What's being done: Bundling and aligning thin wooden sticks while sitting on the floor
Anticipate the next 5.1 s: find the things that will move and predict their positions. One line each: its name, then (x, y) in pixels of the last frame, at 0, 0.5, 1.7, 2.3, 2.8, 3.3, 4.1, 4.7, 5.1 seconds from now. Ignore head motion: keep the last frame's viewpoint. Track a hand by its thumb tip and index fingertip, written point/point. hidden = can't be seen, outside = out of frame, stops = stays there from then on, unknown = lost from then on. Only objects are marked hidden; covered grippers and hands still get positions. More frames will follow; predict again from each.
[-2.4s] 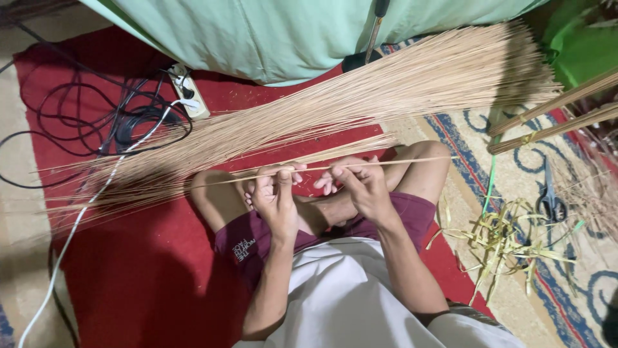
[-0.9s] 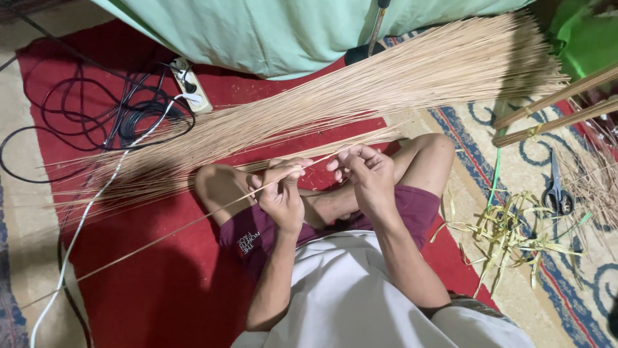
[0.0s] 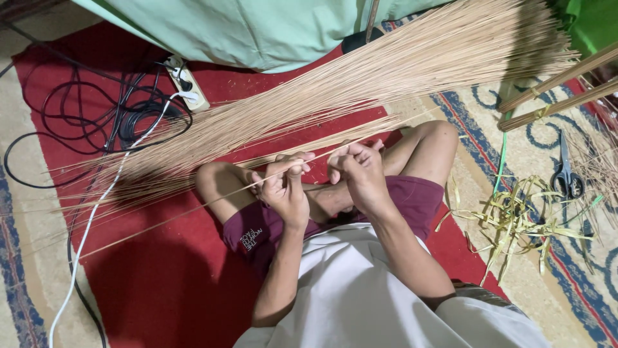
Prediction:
long thin wooden stick: (241, 190) (241, 182) (206, 211) (212, 226) (213, 198) (217, 191) (205, 177) (207, 168) (204, 171)
left hand: (295, 163)/(305, 165) (291, 161)/(297, 160) (290, 163)/(298, 167) (300, 172)/(306, 173) (283, 164)/(293, 167) (280, 165)/(288, 164) (249, 159)/(259, 161) (229, 157)/(237, 160) (252, 154)/(261, 154)
right hand: (330, 158)/(326, 164) (341, 145)/(337, 148) (336, 151)/(336, 154) (341, 151)/(341, 158) (342, 153)/(341, 155) (337, 145)/(332, 155) (360, 133)/(351, 146) (346, 143)/(356, 105) (348, 124)/(338, 127)

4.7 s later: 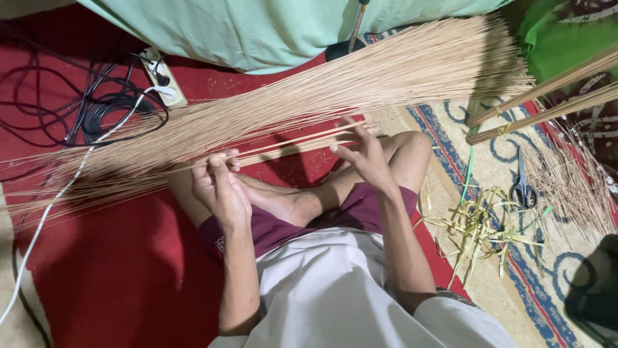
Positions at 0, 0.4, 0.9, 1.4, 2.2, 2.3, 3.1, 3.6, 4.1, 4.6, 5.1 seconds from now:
long thin wooden stick: (188, 168) (185, 171) (181, 197) (183, 179) (193, 174) (191, 177) (186, 173) (180, 176) (180, 174) (180, 180) (182, 190)
left hand: (212, 158)/(220, 161) (239, 155)/(247, 156) (293, 159)/(293, 160) (256, 153)/(262, 152) (272, 151)/(272, 151) (290, 153)/(280, 154) (271, 151)/(262, 155) (255, 152)/(247, 156) (255, 154)/(248, 157) (263, 155)/(254, 158) (266, 150)/(259, 154)
right hand: (331, 149)/(341, 113) (335, 130)/(325, 133) (314, 141)/(308, 162) (316, 155)/(312, 168) (311, 142)/(306, 147) (303, 150)/(299, 154) (329, 139)/(318, 153) (329, 143)/(320, 143) (325, 137)/(317, 152) (337, 137)/(322, 152) (327, 139)/(320, 161)

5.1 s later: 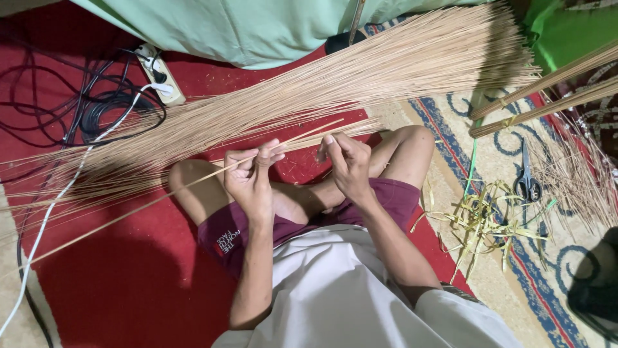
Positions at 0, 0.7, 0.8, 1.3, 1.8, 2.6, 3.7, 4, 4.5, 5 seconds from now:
long thin wooden stick: (179, 190) (171, 180) (169, 181) (176, 175) (189, 130) (188, 185) (198, 176) (198, 162) (202, 139) (215, 154)
left hand: (264, 148)/(257, 152) (245, 146)/(237, 149) (246, 145)/(238, 149) (262, 143)/(253, 144) (292, 158)/(274, 137) (294, 147)/(297, 145) (274, 147)/(278, 146) (272, 141)/(278, 139) (219, 133)/(222, 133) (128, 160)/(138, 164)
right hand: (326, 135)/(319, 158) (297, 173)/(301, 190) (298, 173)/(292, 173) (331, 115)/(318, 116) (379, 96)/(367, 98) (318, 145)/(314, 140) (335, 139)/(365, 95) (355, 119)/(346, 119) (366, 107)/(370, 110) (380, 116)/(389, 118)

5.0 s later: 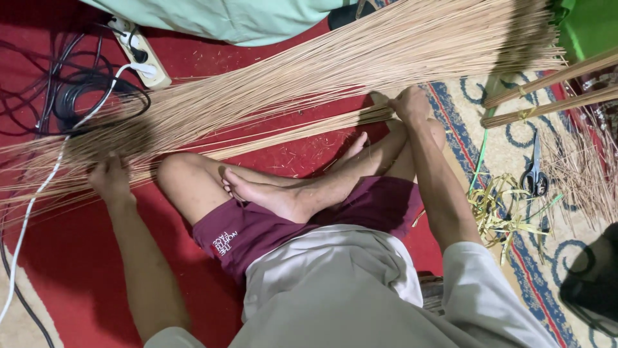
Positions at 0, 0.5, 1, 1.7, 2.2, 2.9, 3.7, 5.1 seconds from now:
long thin wooden stick: (208, 145) (193, 126) (204, 154) hidden hidden hidden hidden hidden
long thin wooden stick: hidden hidden hidden hidden (224, 120) (212, 129) (213, 135) (187, 172)
left hand: (111, 152)/(123, 156) (216, 120)/(224, 123) (281, 145)/(276, 131) (275, 125)/(268, 121) (263, 113)/(257, 107) (258, 122)/(262, 123) (244, 110)/(251, 116) (197, 159)/(227, 145)
right hand: (387, 102)/(397, 105) (362, 108)/(366, 107) (365, 112)/(370, 114) (329, 94)/(329, 100) (318, 80)/(320, 87) (312, 82)/(308, 85) (345, 70)/(342, 80) (271, 115)/(264, 124)

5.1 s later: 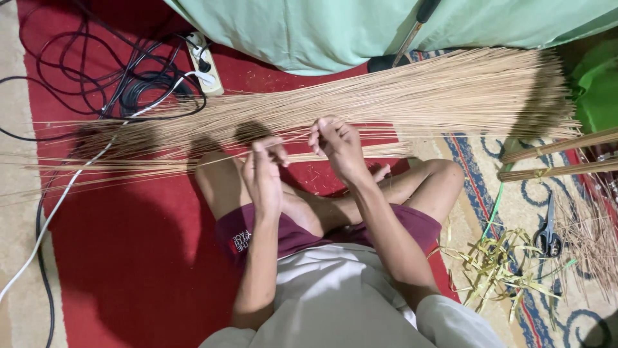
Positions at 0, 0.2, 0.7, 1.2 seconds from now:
long thin wooden stick: (241, 155) (235, 158) (235, 169) (240, 181)
left hand: (254, 144)/(280, 139) (267, 147)/(287, 148) (233, 170)/(254, 154) (258, 172)/(270, 165)
right hand: (321, 121)/(313, 128) (306, 131)/(300, 138) (321, 136)/(316, 145) (315, 151)/(308, 160)

